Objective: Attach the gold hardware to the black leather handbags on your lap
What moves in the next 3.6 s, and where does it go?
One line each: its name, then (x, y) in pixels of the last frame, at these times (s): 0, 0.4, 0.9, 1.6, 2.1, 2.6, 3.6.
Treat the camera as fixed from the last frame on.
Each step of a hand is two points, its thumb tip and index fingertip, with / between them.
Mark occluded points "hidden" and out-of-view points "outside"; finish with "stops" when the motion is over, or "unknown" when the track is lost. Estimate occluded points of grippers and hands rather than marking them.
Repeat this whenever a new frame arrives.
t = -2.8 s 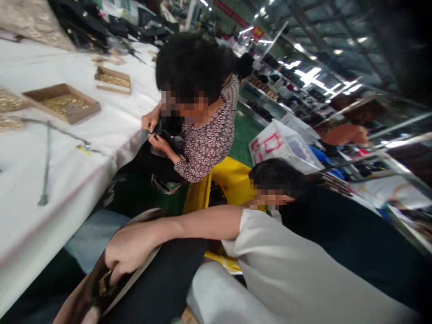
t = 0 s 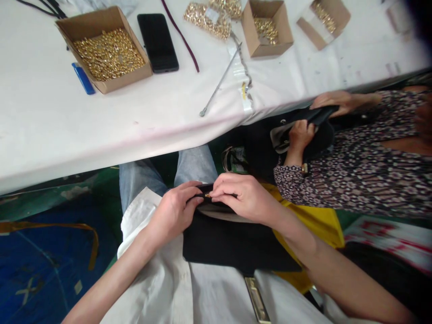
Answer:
black leather handbag: (229, 232) (227, 231) (227, 232) (223, 231) (221, 234) stops
left hand: (200, 196)/(208, 198) (200, 194)/(206, 198) (198, 202)/(194, 174) (197, 203)/(194, 172) (203, 206)/(198, 174) (202, 205)/(197, 176) (196, 205)/(193, 178)
right hand: (213, 195)/(211, 202) (223, 200)/(218, 194) (212, 190)/(208, 191) (206, 195)/(206, 197) (201, 200)/(192, 198) (195, 197)/(188, 196) (190, 195)/(192, 203)

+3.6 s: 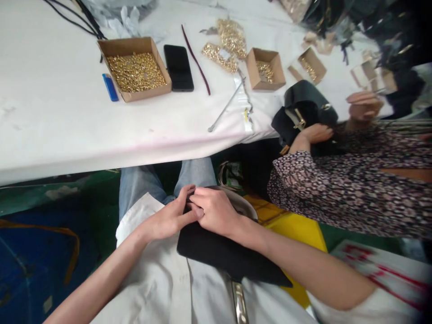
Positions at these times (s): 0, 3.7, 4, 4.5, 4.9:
black leather handbag: (223, 239) (220, 222) (218, 233) stops
left hand: (203, 211)/(200, 186) (177, 219)/(189, 217) (175, 215)/(184, 217) (177, 212)/(185, 203) (176, 214)/(183, 195)
right hand: (195, 202)/(197, 209) (238, 87)/(237, 96) (206, 193)/(206, 192) (199, 206)/(191, 210) (191, 214)/(189, 209)

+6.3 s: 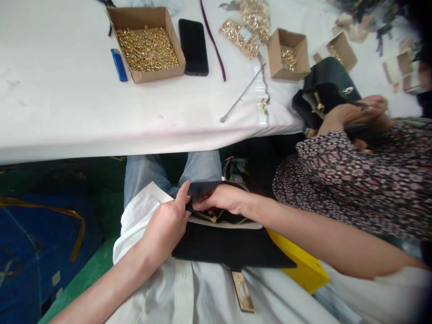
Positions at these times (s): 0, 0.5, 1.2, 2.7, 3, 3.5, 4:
black leather handbag: (224, 230) (225, 230) (220, 225) (217, 221) stops
left hand: (185, 212)/(187, 183) (189, 214)/(188, 192) (184, 203)/(184, 211) (183, 199)/(188, 200) (183, 200)/(191, 202) (181, 202)/(187, 206) (182, 200)/(190, 203)
right hand: (194, 212)/(196, 206) (194, 210)/(194, 208) (192, 208)/(191, 206) (194, 196)/(192, 198) (194, 196)/(193, 198) (194, 195)/(193, 199) (194, 194)/(197, 194)

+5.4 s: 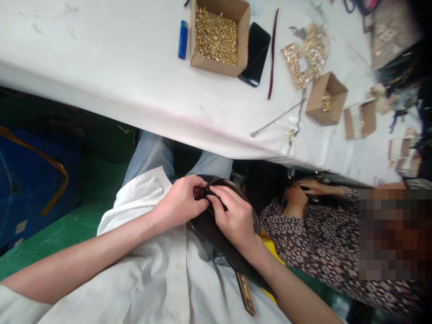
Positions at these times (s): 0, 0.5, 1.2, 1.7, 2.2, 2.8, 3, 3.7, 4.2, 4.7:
black leather handbag: (224, 229) (224, 225) (222, 217) (222, 218) (224, 220) (221, 217) (222, 219) (222, 214) (225, 214) (227, 218)
left hand: (207, 200)/(212, 194) (204, 188)/(213, 189) (203, 184)/(211, 184) (206, 183)/(215, 182) (210, 184)/(217, 183) (208, 182)/(214, 181) (208, 182)/(215, 181) (209, 181)/(215, 179) (209, 181)/(215, 179) (210, 183)/(213, 181)
right hand: (215, 197)/(207, 189) (219, 191)/(212, 189) (213, 192)/(207, 184) (216, 188)/(213, 182) (219, 190)/(218, 182) (216, 189)/(211, 178) (218, 188)/(213, 181) (216, 185)/(218, 180) (222, 183)/(216, 180) (217, 193)/(213, 186)

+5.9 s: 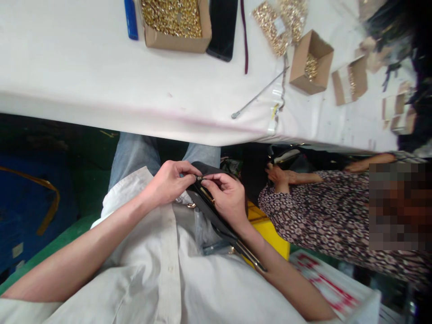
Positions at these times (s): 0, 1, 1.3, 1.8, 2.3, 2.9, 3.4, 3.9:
left hand: (195, 178)/(204, 179) (198, 180)/(207, 180) (199, 180)/(204, 181) (202, 179)/(209, 179) (205, 191)/(208, 178) (201, 189)/(206, 182) (197, 186)/(206, 180) (198, 184)/(204, 178)
right hand: (205, 180)/(204, 181) (210, 181)/(206, 182) (207, 191)/(202, 180) (207, 188)/(204, 174) (210, 188)/(207, 174) (205, 186)/(203, 181) stops

